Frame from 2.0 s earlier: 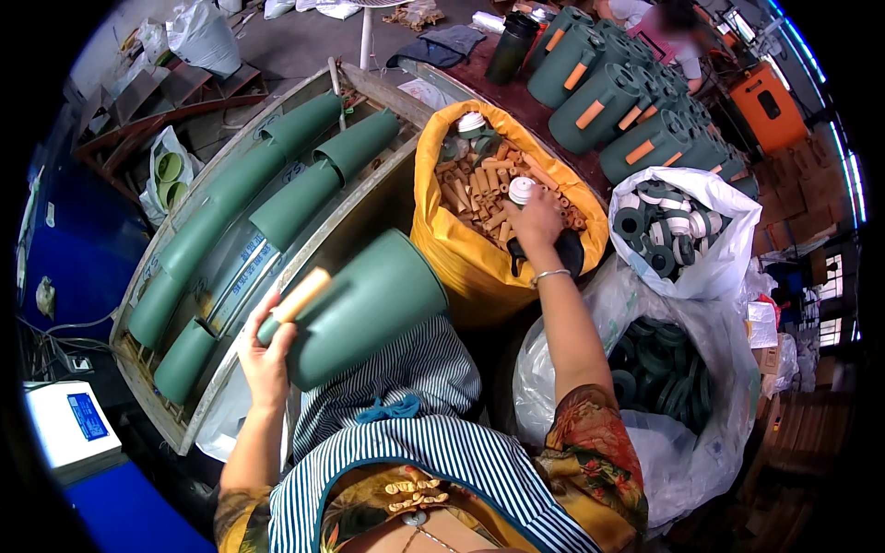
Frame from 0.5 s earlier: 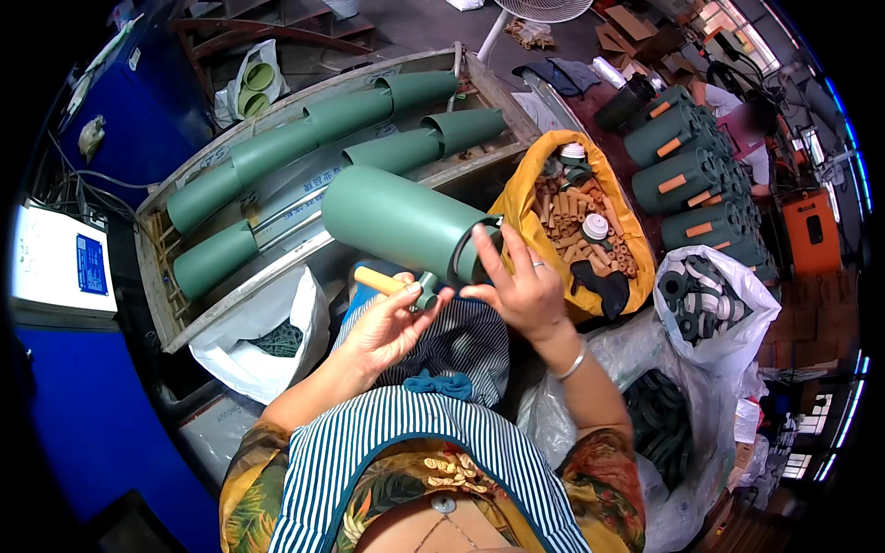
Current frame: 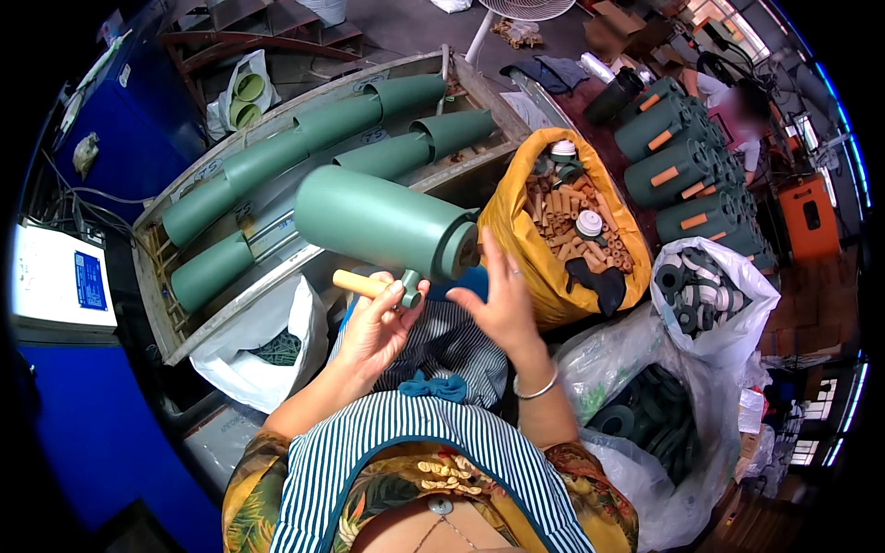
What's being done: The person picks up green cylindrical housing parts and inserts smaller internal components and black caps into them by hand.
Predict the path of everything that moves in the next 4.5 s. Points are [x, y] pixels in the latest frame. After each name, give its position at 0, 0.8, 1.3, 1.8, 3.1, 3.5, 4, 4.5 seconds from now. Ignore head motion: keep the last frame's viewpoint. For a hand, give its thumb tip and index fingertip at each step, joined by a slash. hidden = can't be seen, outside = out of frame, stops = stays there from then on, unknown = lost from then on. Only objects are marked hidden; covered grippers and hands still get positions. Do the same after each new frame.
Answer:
green jug housing with wooden handle: [387, 224] [599, 182] [673, 218] [679, 208] [668, 209] [644, 157] [664, 173] [675, 182]
left hand: [399, 285]/[389, 281] [514, 288]/[507, 218] [454, 289]/[457, 283] [453, 285]/[454, 282] [457, 286]/[457, 282] stops
right hand: [451, 289]/[494, 227] [607, 270]/[602, 265] [687, 222]/[686, 234] [696, 207]/[698, 225] [683, 219]/[684, 227] [660, 157]/[668, 168] [676, 171]/[684, 185] [687, 177]/[691, 195]

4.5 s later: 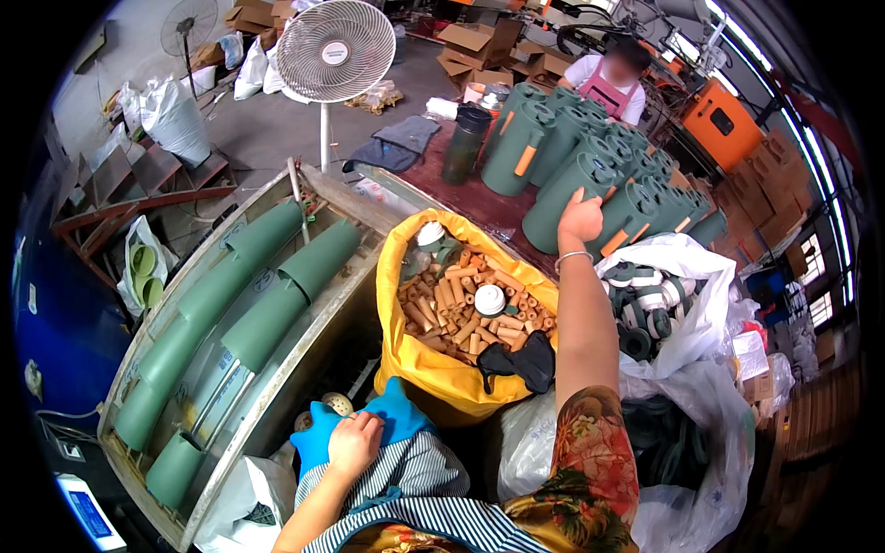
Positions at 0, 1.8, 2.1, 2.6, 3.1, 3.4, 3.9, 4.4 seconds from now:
green jug housing with wooden handle: [567, 202] [552, 189] stops
left hand: [381, 431]/[379, 428] [359, 432]/[354, 424] [364, 429]/[358, 422] [364, 427]/[359, 420] [377, 427]/[374, 419] [380, 425]/[377, 415] outside outside
right hand: [578, 188]/[591, 204] [289, 466]/[290, 454] [294, 464]/[295, 453] [296, 462]/[296, 451] [302, 463]/[298, 450] [304, 461]/[299, 449] [306, 451]/[302, 449] [307, 468]/[301, 465]

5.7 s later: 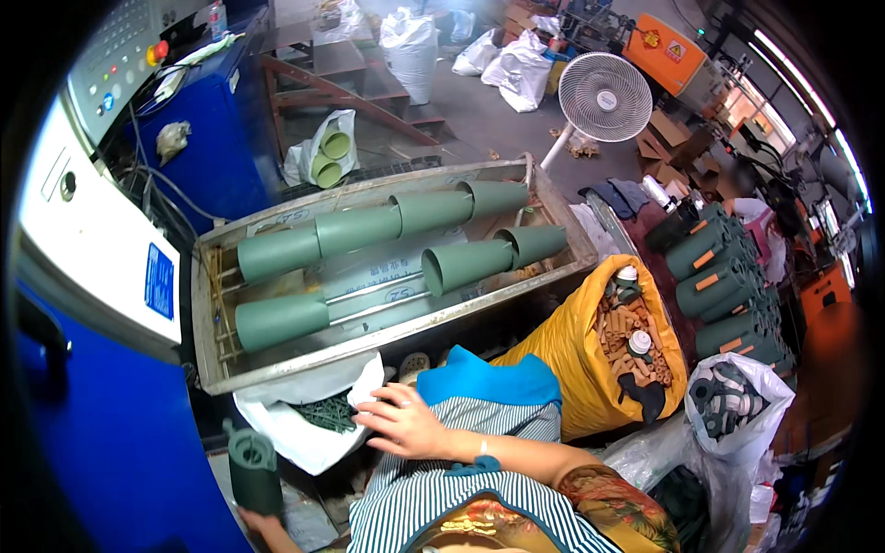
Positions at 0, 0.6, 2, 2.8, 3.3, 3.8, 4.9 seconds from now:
green jug housing: [282, 319] [282, 319] [282, 319] [282, 319] [282, 319] [282, 319] [303, 327]
green jug housing: [254, 473] [351, 416] [333, 403] [318, 424] [396, 288] [418, 278] [421, 281]
left hand: [234, 493]/[245, 481] [309, 390]/[326, 386] [264, 402]/[290, 389] [281, 417]/[301, 403] [351, 290]/[334, 284] [373, 272]/[360, 272] [294, 287]/[289, 285]
right hand: [380, 440]/[365, 415] [381, 457]/[360, 427] [360, 402]/[365, 349] [360, 441]/[323, 411] [480, 345]/[484, 325] [548, 386]/[546, 377] [532, 391]/[530, 386]

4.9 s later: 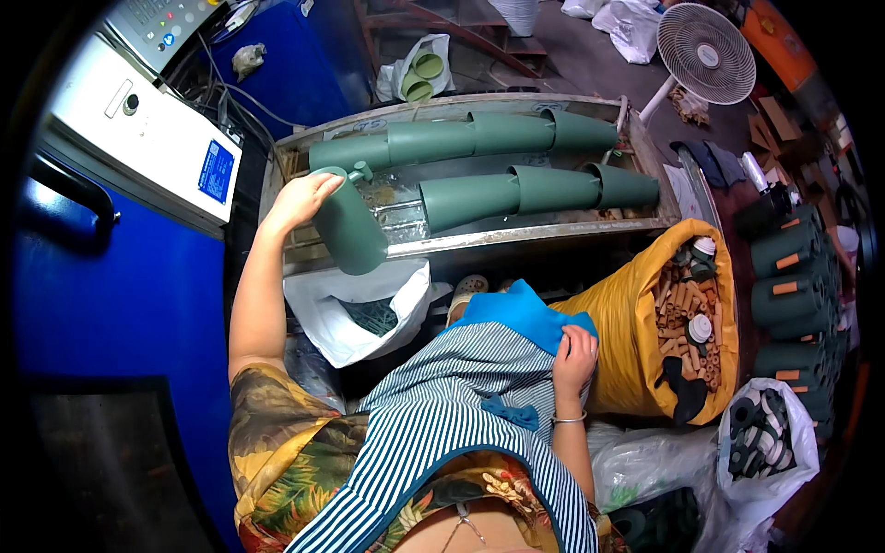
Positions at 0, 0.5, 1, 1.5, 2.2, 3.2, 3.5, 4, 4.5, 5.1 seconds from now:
green jug housing: [348, 221] [348, 227] [358, 224] [353, 227] [382, 242] [406, 240] [432, 255] [554, 210] [507, 264] [554, 320]
black and purple cloth: [684, 391] [684, 391] [673, 380] [686, 366] [358, 220] [365, 249] [499, 248] [547, 284] [599, 306] [658, 333]
left hand: [340, 180]/[339, 181] [331, 177]/[326, 175] [341, 194]/[335, 169] [337, 188]/[332, 172] [341, 243]/[335, 210] [366, 274]/[351, 258] [388, 271]/[380, 233] [477, 223]/[481, 211] [409, 267]/[406, 259] [497, 261]/[507, 268]
right hand: [566, 337]/[566, 331] [598, 337]/[604, 326] [684, 383]/[688, 384] [710, 370]/[706, 352] [339, 245]/[346, 221] [362, 288]/[361, 240] [473, 242]/[462, 212] [550, 236]/[541, 215] [565, 300]/[556, 273] [672, 341]/[672, 332]

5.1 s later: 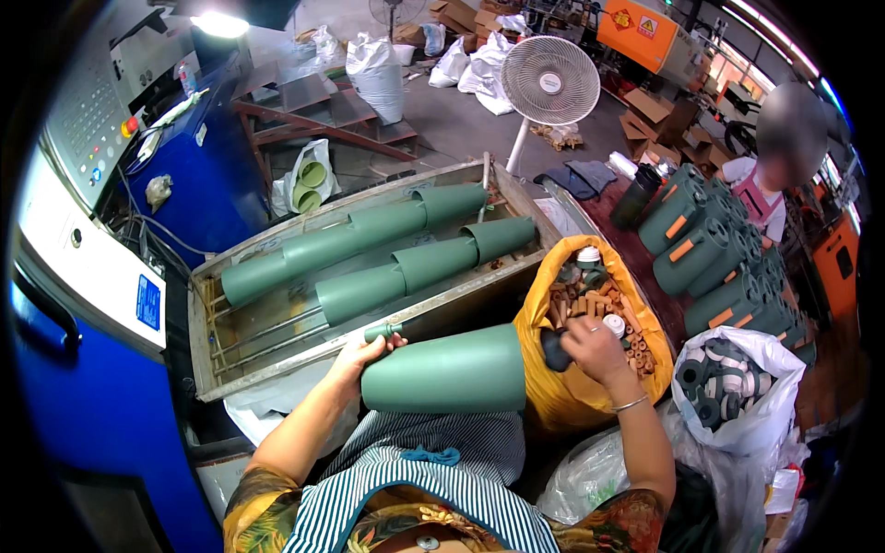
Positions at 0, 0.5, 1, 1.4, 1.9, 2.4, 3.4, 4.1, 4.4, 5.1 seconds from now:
green jug housing: [445, 373] [453, 393] [464, 395] [459, 397] [449, 403] [469, 397] [461, 402] [373, 339] [411, 368] [415, 408]
black and purple cloth: [556, 348] [618, 371] stops
wooden handle sleeve: hidden hidden [604, 314] [562, 342] [447, 384] [408, 410] [430, 396] [314, 318] [351, 343] [405, 341]
dark green base ring: hidden hidden hidden hidden hidden hidden hidden [507, 407] [511, 368] [499, 418]
left hand: [382, 340]/[394, 344] [411, 387]/[411, 373] [415, 380]/[415, 366] [414, 387]/[413, 372] [415, 392]/[415, 376] [384, 398]/[395, 394] [416, 410]/[412, 390] [300, 339]/[308, 333] [329, 361]/[334, 351] [376, 332]/[384, 352]
right hand: [574, 350]/[570, 342] [562, 343]/[556, 324] [596, 326]/[615, 306] [559, 352]/[569, 326] [440, 389]/[457, 372] [409, 422]/[413, 408] [692, 471]/[711, 460] [483, 436]/[490, 411] [512, 384]/[524, 356] [495, 465]/[485, 420]

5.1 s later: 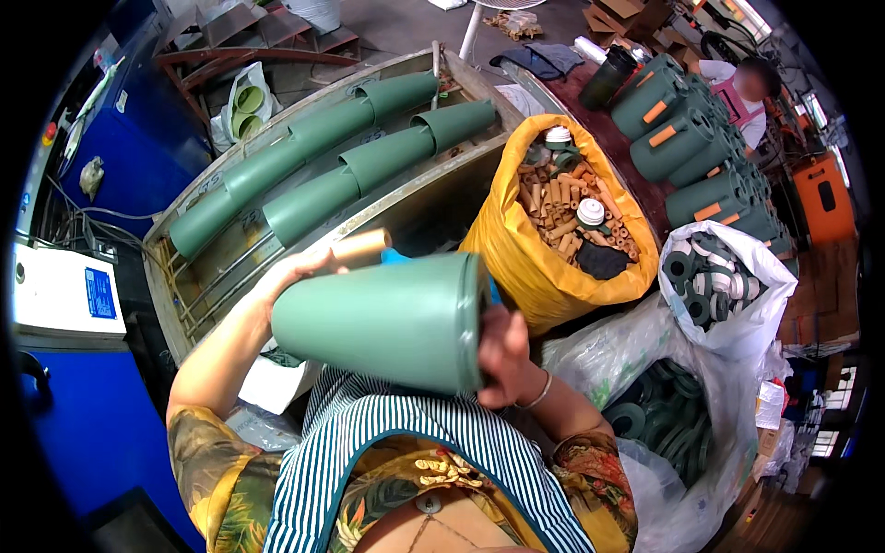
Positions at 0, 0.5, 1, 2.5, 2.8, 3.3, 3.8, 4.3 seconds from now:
green jug housing: [380, 322] [410, 271] [399, 247] [440, 204] [419, 203] [416, 167] [652, 165] [639, 131]
wooden handle sleeve: [357, 246] [358, 222] [322, 225] [403, 256] [383, 256] [391, 253] [551, 194] [642, 167]
dark green base ring: [478, 321] [485, 252] [448, 207] hidden hidden hidden hidden hidden
left hand: [325, 243]/[339, 264] [347, 250]/[339, 253] [328, 254]/[319, 228] [431, 246]/[453, 248] [416, 251]/[432, 249] [437, 261]/[425, 244] [489, 290]/[505, 252] [460, 293]/[456, 269]
right hand: [481, 379]/[462, 325] [501, 247]/[482, 224] [565, 157]/[577, 150] [484, 253]/[544, 190] [478, 259]/[527, 178] [504, 243]/[480, 237] [632, 245]/[630, 249] [655, 132]/[651, 146]

